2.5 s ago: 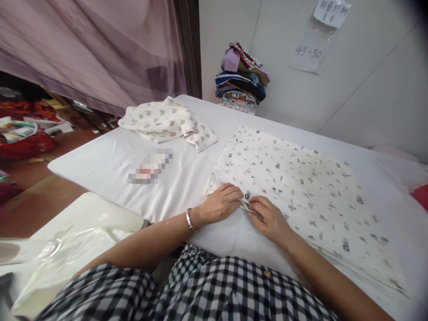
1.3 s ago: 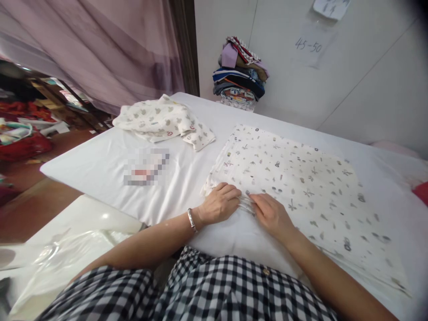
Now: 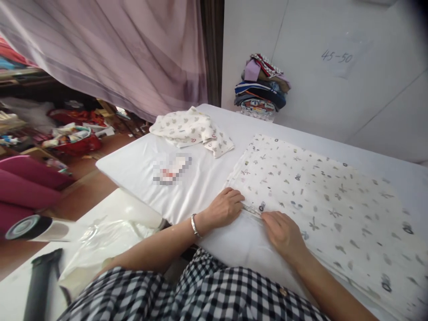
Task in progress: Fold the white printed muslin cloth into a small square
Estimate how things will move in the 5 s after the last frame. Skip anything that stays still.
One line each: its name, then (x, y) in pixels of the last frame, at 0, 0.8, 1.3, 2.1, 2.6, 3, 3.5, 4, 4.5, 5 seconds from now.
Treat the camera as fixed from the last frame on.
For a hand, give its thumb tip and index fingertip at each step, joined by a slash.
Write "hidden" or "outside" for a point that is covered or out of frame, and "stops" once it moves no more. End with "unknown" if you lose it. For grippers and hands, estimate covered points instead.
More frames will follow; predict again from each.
left hand: (241, 208)/(238, 210) (213, 196)/(218, 195) (225, 194)/(231, 186) (219, 198)/(221, 199) (223, 191)/(229, 183) (218, 195)/(221, 194) (217, 205)/(222, 198) (230, 213)/(226, 199) (232, 206)/(230, 199) (240, 209)/(243, 203)

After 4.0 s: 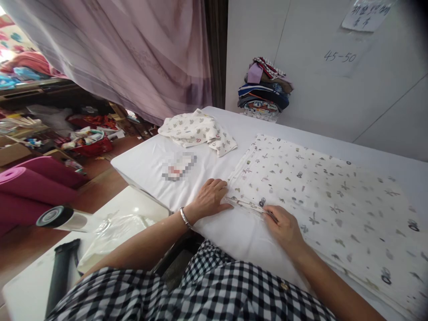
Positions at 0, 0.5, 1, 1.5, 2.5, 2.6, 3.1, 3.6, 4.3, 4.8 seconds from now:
white printed muslin cloth: (317, 197) (316, 197) (316, 197) (316, 198) (312, 197) (312, 198) (312, 198) (307, 197) (289, 185) (290, 184)
left hand: (233, 207)/(228, 195) (235, 201)/(233, 195) (242, 203)/(245, 198) (229, 194)/(237, 190) (221, 195)/(233, 192) (222, 194)/(235, 192) (230, 197)/(244, 192) (235, 196)/(244, 194) (225, 193)/(244, 192) (226, 193)/(246, 190)
right hand: (267, 213)/(263, 211) (267, 214)/(262, 211) (267, 213)/(263, 210) (266, 214)/(260, 212) (261, 219)/(253, 215) (260, 218)/(253, 214) (271, 216)/(257, 208) (263, 219)/(252, 214) (372, 287)/(361, 267) outside

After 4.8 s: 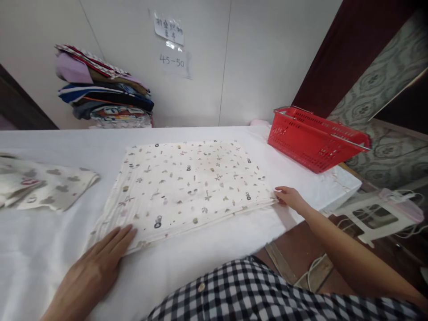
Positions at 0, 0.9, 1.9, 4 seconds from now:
white printed muslin cloth: (189, 182) (190, 181) (189, 182) (198, 182)
left hand: (110, 256)/(134, 230) (113, 258)/(134, 230) (107, 259)/(133, 232) (150, 154)/(139, 151)
right hand: (275, 192)/(274, 190) (272, 194)/(274, 189) (270, 198)/(276, 198) (251, 189)/(249, 178)

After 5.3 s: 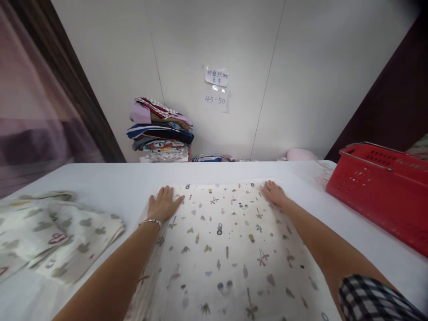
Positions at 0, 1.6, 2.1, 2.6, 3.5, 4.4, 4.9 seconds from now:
white printed muslin cloth: (227, 245) (227, 245) (232, 258) (228, 253) (237, 254) (242, 266) (241, 267)
left hand: (182, 197)/(172, 188) (132, 311)/(139, 275) outside outside outside outside outside

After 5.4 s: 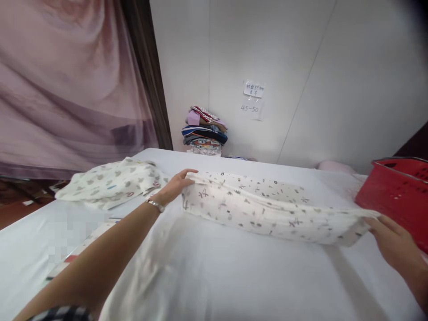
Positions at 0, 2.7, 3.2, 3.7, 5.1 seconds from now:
white printed muslin cloth: (264, 210) (277, 247) (262, 249) (249, 251) (247, 247)
left hand: (195, 182)/(198, 172) (209, 243)/(207, 241) (206, 204)/(209, 210) unknown

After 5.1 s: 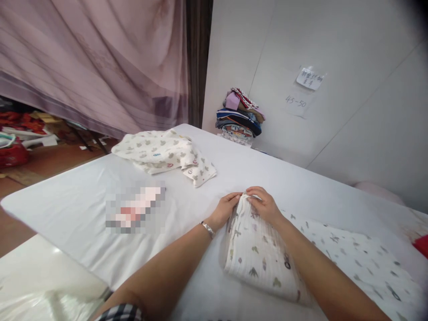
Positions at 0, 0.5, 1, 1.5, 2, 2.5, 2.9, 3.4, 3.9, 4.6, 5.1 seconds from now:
white printed muslin cloth: (281, 251) (284, 252) (283, 250) (288, 251) (287, 249) (288, 251) (292, 253) (292, 256) (296, 263) (279, 256) (294, 239)
left hand: (243, 197)/(245, 195) (247, 201)/(246, 197) (244, 197)/(245, 196) (243, 197)/(242, 195) (242, 196)/(241, 192) (245, 193)/(243, 187) (245, 195)/(243, 184) (247, 216)/(241, 228) (244, 274)/(234, 262) (219, 243)/(217, 228) (215, 241)/(214, 226)
right hand: (250, 199)/(247, 197) (252, 199)/(248, 195) (250, 198)/(248, 195) (254, 206)/(251, 204) (253, 202)/(252, 199) (247, 198)/(244, 194) (250, 199)/(244, 192) (252, 196)/(249, 192) (247, 196)/(246, 193) (238, 188)/(238, 186) (233, 193)/(232, 188)

